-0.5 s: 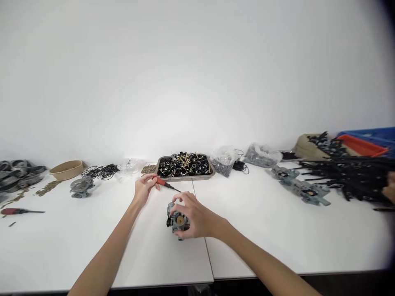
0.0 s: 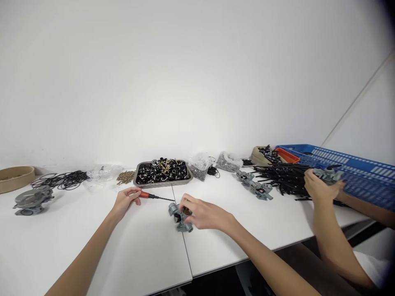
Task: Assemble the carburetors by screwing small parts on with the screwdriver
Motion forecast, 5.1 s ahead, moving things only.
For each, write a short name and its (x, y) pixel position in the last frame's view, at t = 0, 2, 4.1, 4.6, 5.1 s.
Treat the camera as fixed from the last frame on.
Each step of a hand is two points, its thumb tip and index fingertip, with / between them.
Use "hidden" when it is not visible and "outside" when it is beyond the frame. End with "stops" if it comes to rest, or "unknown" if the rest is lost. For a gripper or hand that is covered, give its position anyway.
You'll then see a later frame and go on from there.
grey carburetor with brass disc: (181, 217) (268, 199) stops
grey carburetor body: (33, 200) (33, 200) (162, 204) (166, 210) (169, 217)
left hand: (142, 191)/(141, 190) (142, 196)/(141, 189) (159, 215)/(166, 194) (142, 202)/(141, 205) (144, 187)/(146, 188)
right hand: (187, 220)/(183, 214) (223, 184)/(218, 178) unknown

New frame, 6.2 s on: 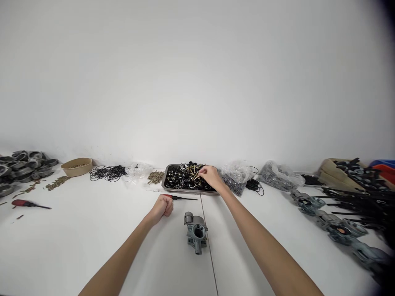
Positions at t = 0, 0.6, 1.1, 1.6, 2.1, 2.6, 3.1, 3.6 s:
brass shaft: (197, 175) (186, 194) (171, 192) (171, 192) (180, 196) (186, 200) (177, 227) (181, 229)
small black lever: hidden hidden (204, 179) (206, 181) (189, 197) (189, 198) (171, 218) (173, 222)
left hand: (168, 208)/(166, 209) (183, 194)/(181, 195) (172, 188)/(171, 188) (173, 189)/(169, 190) (177, 192)/(174, 192) (192, 201)/(189, 198) (173, 222)/(169, 220) (178, 224)/(172, 224)
right hand: (199, 173)/(199, 174) (190, 190)/(190, 192) (203, 180)/(200, 178) (202, 180)/(201, 179) (189, 201)/(189, 198) (189, 201)/(187, 200) (191, 204)/(186, 215) (190, 202)/(185, 215)

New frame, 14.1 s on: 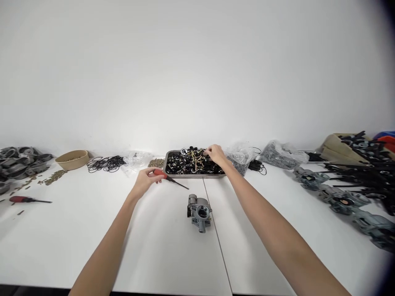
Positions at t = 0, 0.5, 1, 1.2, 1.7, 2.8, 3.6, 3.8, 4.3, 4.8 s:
red-handled screwdriver: (168, 178) (124, 168) (129, 170) (129, 171) (129, 170) (131, 169) (131, 169) (131, 170) (150, 169) (185, 194)
small brass disc: (206, 152) (205, 182) (202, 189) (203, 192) (207, 200) (205, 212) (206, 214) (206, 214) hidden hidden
left hand: (164, 177)/(162, 173) (119, 162)/(119, 167) (126, 165)/(125, 168) (127, 166)/(126, 169) (127, 165)/(126, 169) (129, 166)/(127, 169) (129, 166)/(128, 169) (129, 166)/(128, 169) (145, 164)/(147, 165) (184, 194)/(185, 187)
right hand: (205, 151)/(206, 153) (206, 182)/(204, 182) (204, 189)/(201, 186) (205, 193)/(198, 188) (206, 196)/(206, 196) (211, 203)/(211, 209) (213, 206)/(213, 213) (214, 208)/(213, 217) (212, 189)/(211, 193) (201, 190)/(200, 195)

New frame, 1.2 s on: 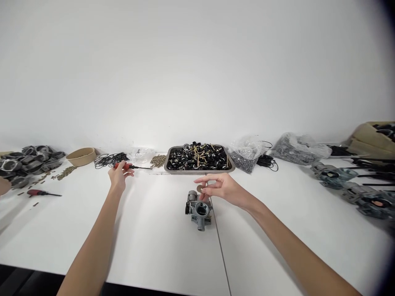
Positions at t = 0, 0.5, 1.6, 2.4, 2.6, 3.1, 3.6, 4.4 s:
red-handled screwdriver: (130, 167) (129, 165) (131, 165) (131, 165) (132, 166) (149, 165) (185, 190) (186, 191)
small brass disc: (201, 188) (205, 197) (201, 209) (203, 211) (203, 211) hidden hidden hidden
left hand: (126, 161)/(126, 164) (127, 160)/(126, 165) (128, 162)/(127, 164) (129, 162)/(128, 164) (129, 162)/(128, 164) (142, 159)/(144, 161) (183, 190)/(184, 183) (190, 216)/(192, 212)
right hand: (202, 189)/(196, 184) (203, 192)/(204, 193) (207, 200)/(208, 206) (210, 203)/(210, 210) (212, 206)/(210, 214) (210, 185)/(209, 189) (198, 186)/(198, 192) (196, 187)/(194, 194)

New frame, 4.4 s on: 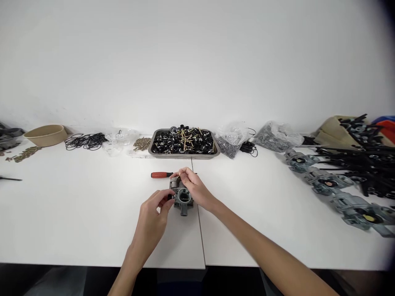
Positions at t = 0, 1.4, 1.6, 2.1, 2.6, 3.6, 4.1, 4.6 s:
brass shaft: hidden (164, 197) (165, 199) (169, 199) (172, 200) (176, 199) stops
small black lever: (170, 196) (154, 195) (155, 197) (160, 197) (166, 196) stops
left hand: (171, 199)/(174, 195) (159, 198)/(159, 191) (160, 199)/(159, 192) (163, 197)/(163, 192) (164, 193)/(165, 187) (166, 193)/(168, 186) (174, 197)/(169, 181) (164, 195)/(165, 197)

